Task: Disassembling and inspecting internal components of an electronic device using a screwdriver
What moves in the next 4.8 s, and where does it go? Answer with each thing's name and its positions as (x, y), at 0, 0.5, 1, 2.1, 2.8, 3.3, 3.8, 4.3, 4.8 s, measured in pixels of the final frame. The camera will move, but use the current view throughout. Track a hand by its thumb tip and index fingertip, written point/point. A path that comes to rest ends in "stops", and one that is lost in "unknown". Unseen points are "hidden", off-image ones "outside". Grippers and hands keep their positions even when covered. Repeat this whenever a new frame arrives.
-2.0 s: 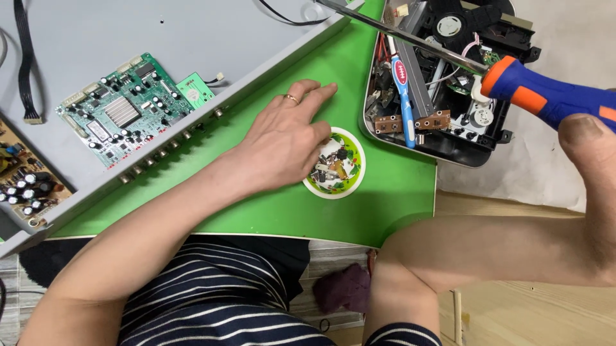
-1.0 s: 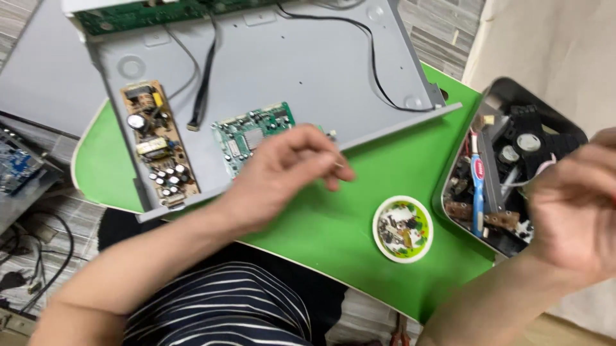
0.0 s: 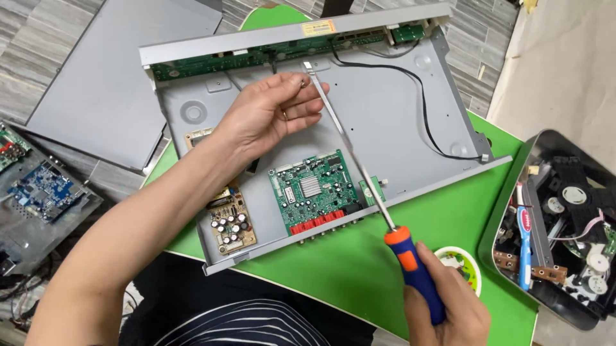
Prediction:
long screwdriver with blue and orange handle: (397, 236) (400, 261) (399, 261) (419, 267) (414, 247) (407, 219) (390, 201) (377, 187) (372, 184)
small metal screw: (303, 83) (309, 87) (311, 91) (344, 88) (354, 91) (356, 82) (339, 87) (325, 83) hidden
left hand: (297, 78)/(306, 82) (299, 78)/(311, 84) (304, 86)/(313, 88) (145, 169)/(130, 140) (177, 108)/(167, 70) (289, 65)/(305, 32) (293, 52)/(299, 37) (291, 54)/(299, 42) (288, 54)/(298, 38)
right hand: (411, 294)/(418, 251) (411, 317)/(424, 279) (410, 316)/(422, 277) (427, 315)/(426, 281) (434, 307)/(429, 268) (422, 272)/(421, 240) (410, 248)/(407, 222) (398, 229)/(393, 203) (391, 226)/(386, 202)

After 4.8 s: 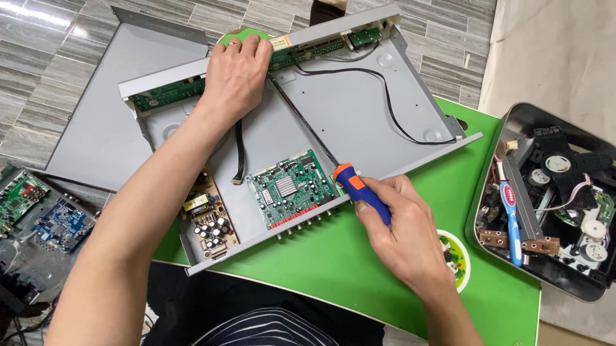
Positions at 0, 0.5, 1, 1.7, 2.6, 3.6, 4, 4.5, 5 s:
long screwdriver with blue and orange handle: (342, 170) (339, 172) (339, 172) (339, 171) (338, 172) (337, 166) (336, 163) (324, 162) (330, 159)
left hand: (253, 62)/(258, 46) (253, 61)/(258, 46) (253, 62)/(259, 44) (252, 62)/(259, 45) (252, 62)/(258, 45) (247, 58)/(253, 40) (234, 53)/(255, 41) (234, 55)/(255, 41) (240, 56)/(252, 43)
right hand: (365, 208)/(360, 186) (362, 211)/(359, 187) (360, 210)/(358, 186) (360, 210)/(358, 186) (360, 210)/(358, 186) (355, 230)/(371, 191) (351, 224)/(395, 198) (345, 210)/(377, 214) (359, 210)/(380, 205)

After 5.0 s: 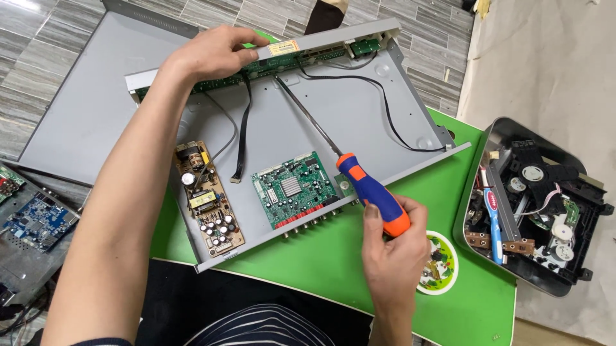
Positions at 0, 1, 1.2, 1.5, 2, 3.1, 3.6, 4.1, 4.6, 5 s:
left hand: (252, 55)/(262, 43) (250, 57)/(253, 50) stops
right hand: (372, 208)/(390, 204) (365, 223)/(397, 201) (377, 208)/(395, 215) (363, 217)/(397, 202) (353, 225)/(388, 202) (354, 220)/(389, 199) (359, 207)/(385, 194) (372, 206)/(399, 208) (365, 206)/(387, 215) (364, 220)/(397, 193)

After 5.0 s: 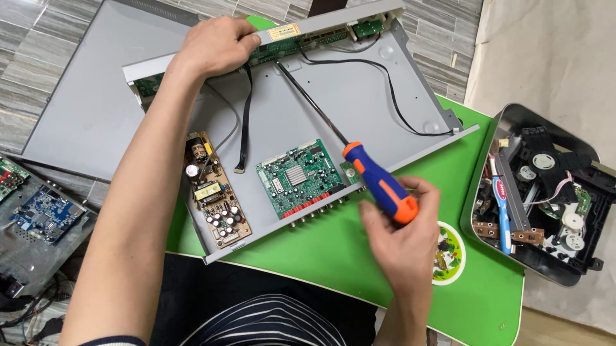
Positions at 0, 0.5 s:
right hand: (367, 208)/(402, 180) (365, 193)/(384, 198)

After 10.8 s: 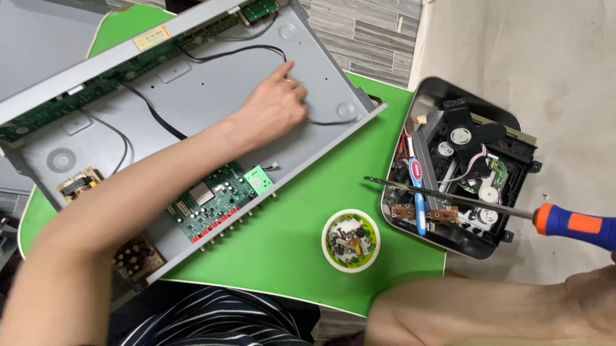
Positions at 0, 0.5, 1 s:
open grey metal device chassis with circuit boards: (183, 125) (183, 125) (193, 133)
thin black cable with white connector: (284, 60) (272, 67) (272, 67)
left hand: (294, 108)/(290, 110) (9, 89)/outside (24, 154)/(10, 125)

